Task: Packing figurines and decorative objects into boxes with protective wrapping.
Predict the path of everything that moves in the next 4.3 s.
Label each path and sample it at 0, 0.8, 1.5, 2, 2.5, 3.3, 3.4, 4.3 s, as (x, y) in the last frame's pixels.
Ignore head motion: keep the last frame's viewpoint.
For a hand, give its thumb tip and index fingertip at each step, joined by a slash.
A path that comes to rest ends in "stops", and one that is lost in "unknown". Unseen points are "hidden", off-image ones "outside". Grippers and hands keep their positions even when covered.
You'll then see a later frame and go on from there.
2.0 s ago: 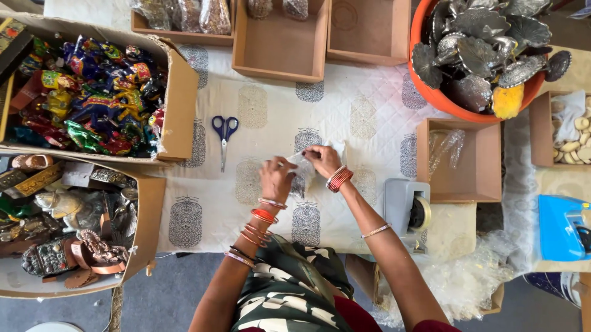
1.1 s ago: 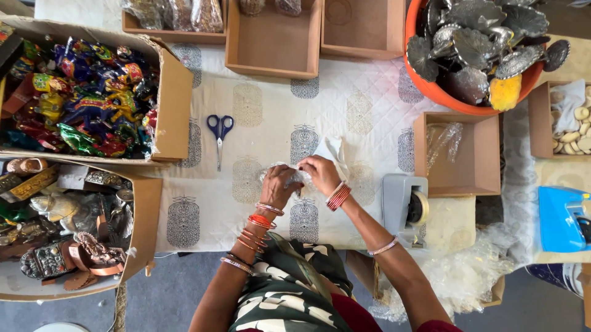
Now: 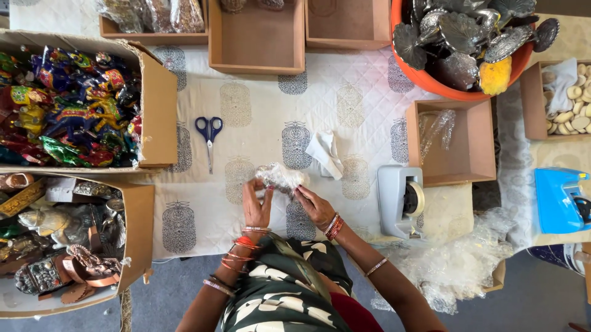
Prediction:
large plastic-wrapped figurine: (282, 178) (281, 177) (312, 177) (315, 183) stops
left hand: (275, 190)/(263, 180) (292, 183)/(292, 189) (325, 212)/(301, 175) (328, 215)/(301, 180) (326, 213)/(298, 177) (322, 218)/(301, 178) stops
right hand: (304, 200)/(295, 190) (298, 188)/(300, 183) (320, 219)/(321, 225) (329, 203)/(342, 196) (333, 199)/(338, 196) (346, 191)/(359, 186) (345, 195)/(351, 189) (338, 194)/(338, 184)

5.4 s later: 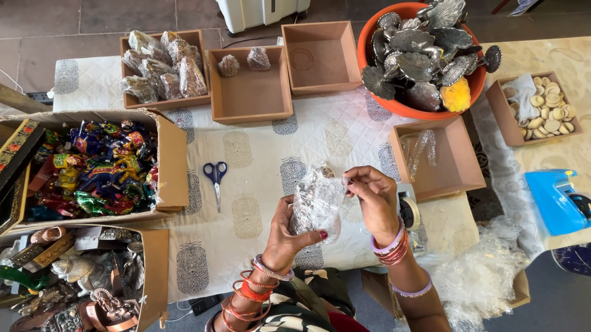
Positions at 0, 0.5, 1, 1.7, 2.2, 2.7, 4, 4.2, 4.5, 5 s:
large plastic-wrapped figurine: (317, 200) (305, 196) (308, 199) (311, 199) (310, 199) (313, 192) (308, 194) (306, 193) (305, 194) (298, 185)
left hand: (324, 236)/(307, 198) (316, 228)/(293, 193) (320, 230)/(294, 195) (323, 229)/(297, 194) (326, 228)/(298, 194) (322, 222)/(301, 186) (303, 205)/(295, 189) (301, 203)/(294, 187) (310, 210)/(293, 186) (303, 200)/(286, 184)
right hand: (353, 183)/(349, 175) (358, 193)/(349, 193) (337, 199)/(333, 186) (348, 184)/(342, 190) (324, 214)/(327, 188) (324, 217)/(322, 210) (327, 230)/(313, 220) (326, 223)/(324, 220) (323, 213)/(324, 221) (322, 198)/(309, 201)

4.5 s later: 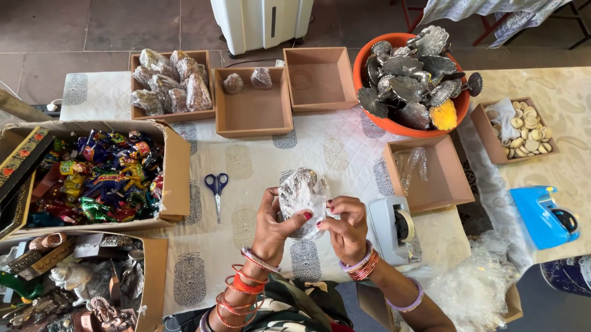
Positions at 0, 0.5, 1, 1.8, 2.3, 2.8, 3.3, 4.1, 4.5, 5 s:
large plastic-wrapped figurine: (303, 198) (297, 189) (293, 191) (298, 193) (300, 194) (296, 190) (283, 181) (293, 185) (279, 186) (304, 192)
left hand: (308, 214)/(292, 191) (301, 205)/(285, 190) (294, 209)/(285, 192) (303, 210)/(288, 192) (302, 212)/(287, 190) (296, 202)/(281, 184) (282, 194)/(275, 185) (291, 197)/(287, 190) (280, 196)/(275, 183) (302, 203)/(295, 188)
right hand: (320, 217)/(321, 223) (320, 202)/(307, 203) (304, 210)/(309, 204) (307, 208)/(312, 189) (308, 208)/(318, 168) (308, 192)/(316, 167) (289, 222)/(304, 183) (313, 207)/(308, 186) (339, 227)/(339, 216) (378, 266)/(381, 262)

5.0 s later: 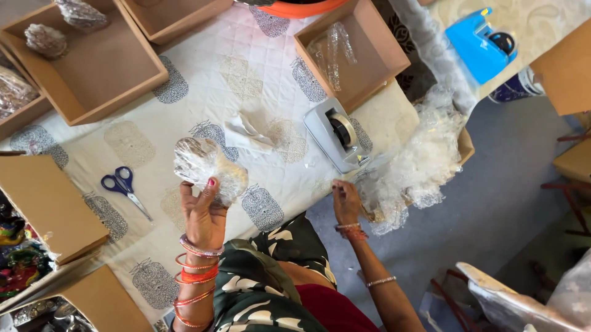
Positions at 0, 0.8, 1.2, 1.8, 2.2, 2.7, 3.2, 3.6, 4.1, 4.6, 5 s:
large plastic-wrapped figurine: (210, 168) (205, 176) (204, 176) (205, 174) (206, 175) (202, 178) (208, 178) (209, 178) (217, 187) stops
strip of clear tape: hidden hidden (366, 157) (367, 156) (378, 159) (369, 162) (365, 169) (333, 197) (237, 187) (227, 185) hidden
left hand: (211, 183)/(198, 167) (207, 189)/(194, 174) (204, 189)/(192, 174) (207, 189)/(193, 173) (207, 190)/(194, 175) (204, 193)/(190, 176) (209, 190)/(197, 175) (211, 194)/(196, 184) (224, 202)/(207, 184) (223, 204)/(203, 185) (227, 203)/(206, 184)
right hand: (335, 186)/(336, 181) (370, 146)/(363, 145) (365, 154)/(368, 152) (374, 156)/(370, 148) (375, 164)/(380, 153) (366, 165)/(372, 157) (359, 170)/(365, 165) (332, 202)/(328, 199) (249, 209)/(245, 208) (235, 202)/(229, 198) (229, 200)/(223, 193)

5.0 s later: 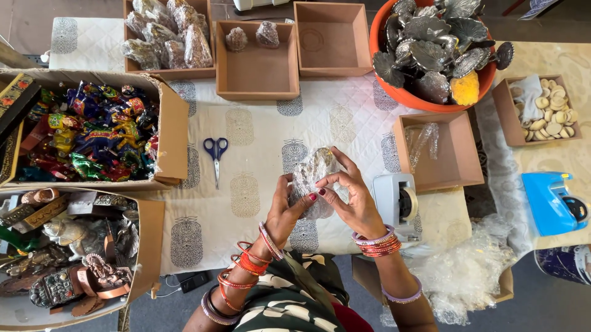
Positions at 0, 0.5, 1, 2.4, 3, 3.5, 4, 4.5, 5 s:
large plastic-wrapped figurine: (313, 180) (315, 179) (284, 169) (265, 69) (248, 72) (248, 74) (250, 75) (249, 80) (249, 81)
small round plastic-wrapped figurine: (236, 39) (236, 39) (236, 39) (236, 39) (236, 39) (236, 39) (236, 39) (240, 55) (239, 31)
left hand: (313, 197)/(299, 176) (313, 197)/(302, 176) (296, 182)/(270, 170) (261, 96)/(249, 81) (253, 103)/(244, 101) (259, 106)/(249, 95) (253, 96)/(236, 97) (273, 102)/(240, 101) (265, 108)/(241, 105)
right hand: (319, 194)/(319, 186) (322, 187)/(340, 149) (296, 205)/(309, 174) (268, 99)/(269, 88) (254, 93)/(250, 72) (263, 93)/(251, 73) (273, 76)/(260, 65) (258, 65)/(241, 62) (256, 55)/(244, 40)

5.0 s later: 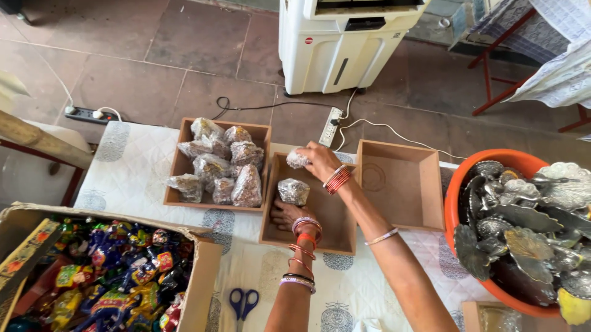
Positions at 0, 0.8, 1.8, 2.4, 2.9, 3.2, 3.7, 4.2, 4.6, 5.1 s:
large plastic-wrapped figurine: (293, 192) (292, 174) stops
small round plastic-wrapped figurine: (297, 159) (306, 195) (279, 199) stops
left hand: (303, 210)/(276, 203) (298, 202)/(275, 185) (287, 327)/(284, 309) (280, 318)/(280, 301) outside/(286, 314) outside/(285, 325) outside (230, 328)/(216, 311) (235, 329)/(220, 314) outside/(218, 317)
right hand: (307, 168)/(297, 151) (315, 203)/(307, 183) (295, 203)/(283, 185) (293, 309)/(286, 297) outside outside outside (329, 275)/(325, 265) (331, 174)/(339, 157) (335, 177)/(338, 167)

